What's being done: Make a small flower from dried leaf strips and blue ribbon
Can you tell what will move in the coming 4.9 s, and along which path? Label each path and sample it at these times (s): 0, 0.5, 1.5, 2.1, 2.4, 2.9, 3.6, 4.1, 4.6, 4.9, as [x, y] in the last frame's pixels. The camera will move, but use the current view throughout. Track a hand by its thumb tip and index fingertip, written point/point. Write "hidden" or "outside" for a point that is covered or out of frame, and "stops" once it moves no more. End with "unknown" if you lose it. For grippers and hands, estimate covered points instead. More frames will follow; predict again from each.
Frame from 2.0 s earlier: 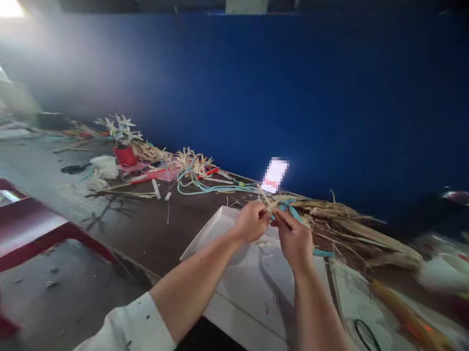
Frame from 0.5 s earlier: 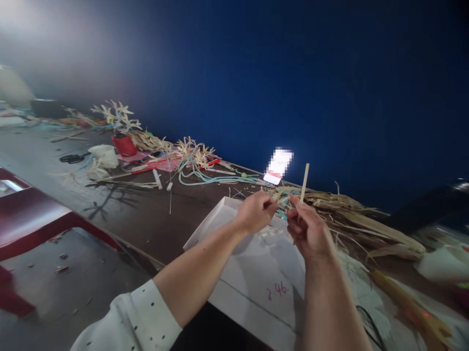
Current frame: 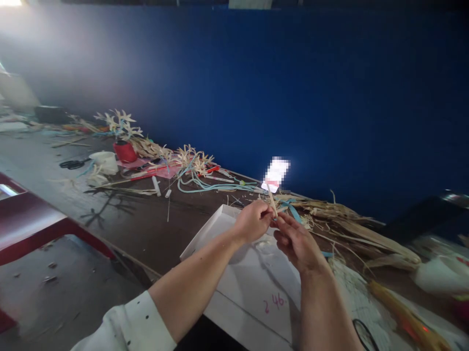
long pale dried leaf strip: [272, 202] [270, 201] [348, 191] [339, 189] [335, 189] [329, 188] [322, 188] [280, 203] [275, 202] [274, 204]
small dried leaf piece: hidden hidden [279, 242] hidden hidden hidden hidden [272, 208] [270, 208] hidden
left hand: [272, 214]/[274, 220] [270, 214]/[271, 222] [269, 242]/[273, 247] [259, 230]/[260, 234] [255, 239]/[256, 240] [258, 234]/[259, 238] [260, 233]/[259, 237] [273, 213]/[266, 216] [273, 209]/[270, 214] [274, 214]/[270, 216]
right hand: [278, 218]/[272, 213] [276, 216]/[273, 210] [331, 214]/[339, 206] [325, 212]/[331, 204] [324, 212]/[327, 204] [319, 211]/[323, 204] [315, 210]/[318, 202] [285, 215]/[281, 208] [281, 219]/[278, 210] [278, 220]/[277, 210]

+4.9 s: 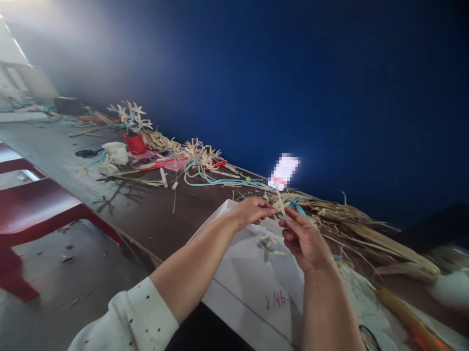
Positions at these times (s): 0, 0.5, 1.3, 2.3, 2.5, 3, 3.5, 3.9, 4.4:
long pale dried leaf strip: [281, 202] [275, 201] hidden [336, 193] [336, 192] [335, 193] [330, 193] [331, 193] [312, 202]
left hand: [280, 211]/[276, 213] [280, 212]/[278, 216] [279, 209]/[273, 215] [270, 225]/[267, 229] [269, 228]/[265, 231] [269, 239]/[268, 237] [266, 247]/[267, 247] [271, 234]/[271, 235] [276, 225]/[275, 220]

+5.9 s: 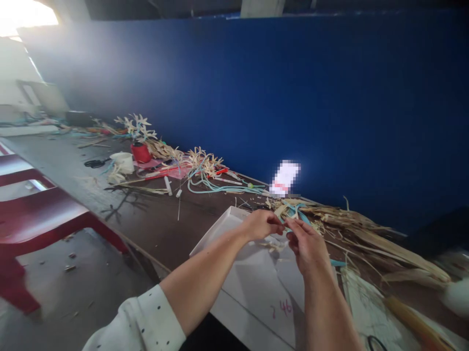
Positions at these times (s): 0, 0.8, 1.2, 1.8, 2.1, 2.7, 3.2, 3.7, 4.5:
left hand: [284, 229]/[282, 230] [248, 190]/[247, 191] unknown
right hand: [288, 218]/[287, 220] [292, 215]/[289, 220] [290, 216]/[287, 220] [290, 216]/[286, 220] [289, 216]/[285, 221] [288, 216]/[286, 220] [288, 216]/[285, 220] [299, 217]/[298, 220] [311, 226]/[308, 227]

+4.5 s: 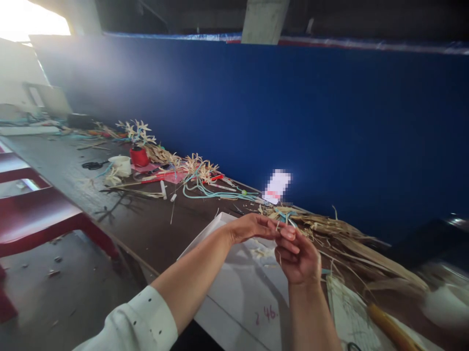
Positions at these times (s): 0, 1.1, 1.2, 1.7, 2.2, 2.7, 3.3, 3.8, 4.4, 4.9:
long pale dried leaf strip: [283, 222] hidden hidden [269, 211] [285, 223] stops
left hand: [280, 234]/[276, 235] [251, 205]/[250, 208] [250, 205]/[250, 207] [268, 213]/[267, 213] [281, 232]/[280, 233] [282, 236]/[280, 235] [279, 237]/[278, 236] [280, 236]/[277, 232] [281, 230]/[277, 227] [280, 229]/[278, 228]
right hand: [296, 232]/[294, 233] [343, 242]/[343, 244] [333, 235]/[333, 237] [298, 224]/[298, 226] [289, 223]/[289, 224] [289, 223]/[287, 224] [288, 223]/[286, 224] [283, 223]/[284, 222] stops

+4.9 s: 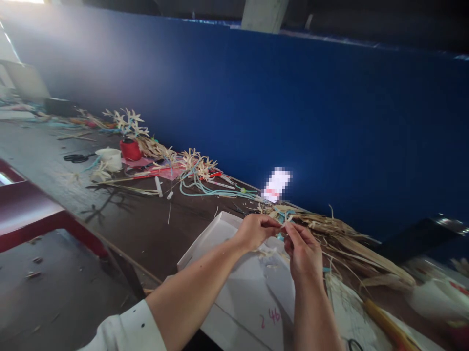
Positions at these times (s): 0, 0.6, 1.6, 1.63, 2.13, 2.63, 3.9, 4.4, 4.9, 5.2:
long pale dried leaf strip: [285, 223] [286, 225] [286, 226] [286, 226] [286, 225] [284, 223] [285, 225] [285, 224] [275, 216] [275, 213]
yellow hot glue gun: [391, 328] [391, 328] [391, 328] [391, 328] [391, 328] [391, 328] outside [383, 296] [353, 230] [323, 213]
left hand: [284, 230]/[281, 228] [286, 229]/[283, 227] [288, 232]/[282, 229] [288, 232]/[282, 229] [287, 228]/[281, 228] [284, 226]/[281, 228] [284, 231]/[280, 231] [284, 231]/[279, 231] [279, 219]/[275, 225] [276, 216]/[272, 220]
right hand: [288, 224]/[286, 225] [290, 224]/[290, 228] [289, 224]/[289, 229] [289, 224]/[289, 229] [295, 222]/[293, 222] [321, 225]/[319, 221] outside unknown

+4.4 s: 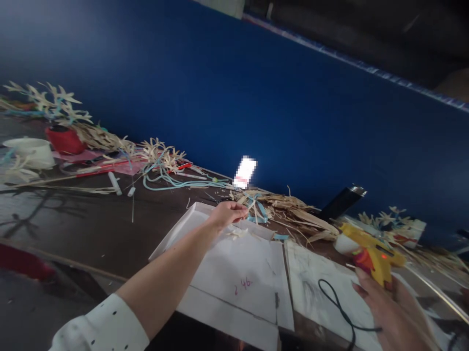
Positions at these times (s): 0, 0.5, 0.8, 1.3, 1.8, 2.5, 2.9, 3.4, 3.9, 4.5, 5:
long pale dried leaf strip: [251, 205] [243, 199] [242, 196] [243, 198] [244, 197] [235, 191] stops
yellow hot glue gun: [317, 244] [297, 200] [278, 190] [285, 199] [280, 199] [261, 207] stops
left hand: [251, 210]/[247, 211] [246, 201]/[243, 207] [243, 199]/[240, 203] [243, 200]/[242, 203] [244, 202]/[241, 204] [237, 192]/[235, 195] stops

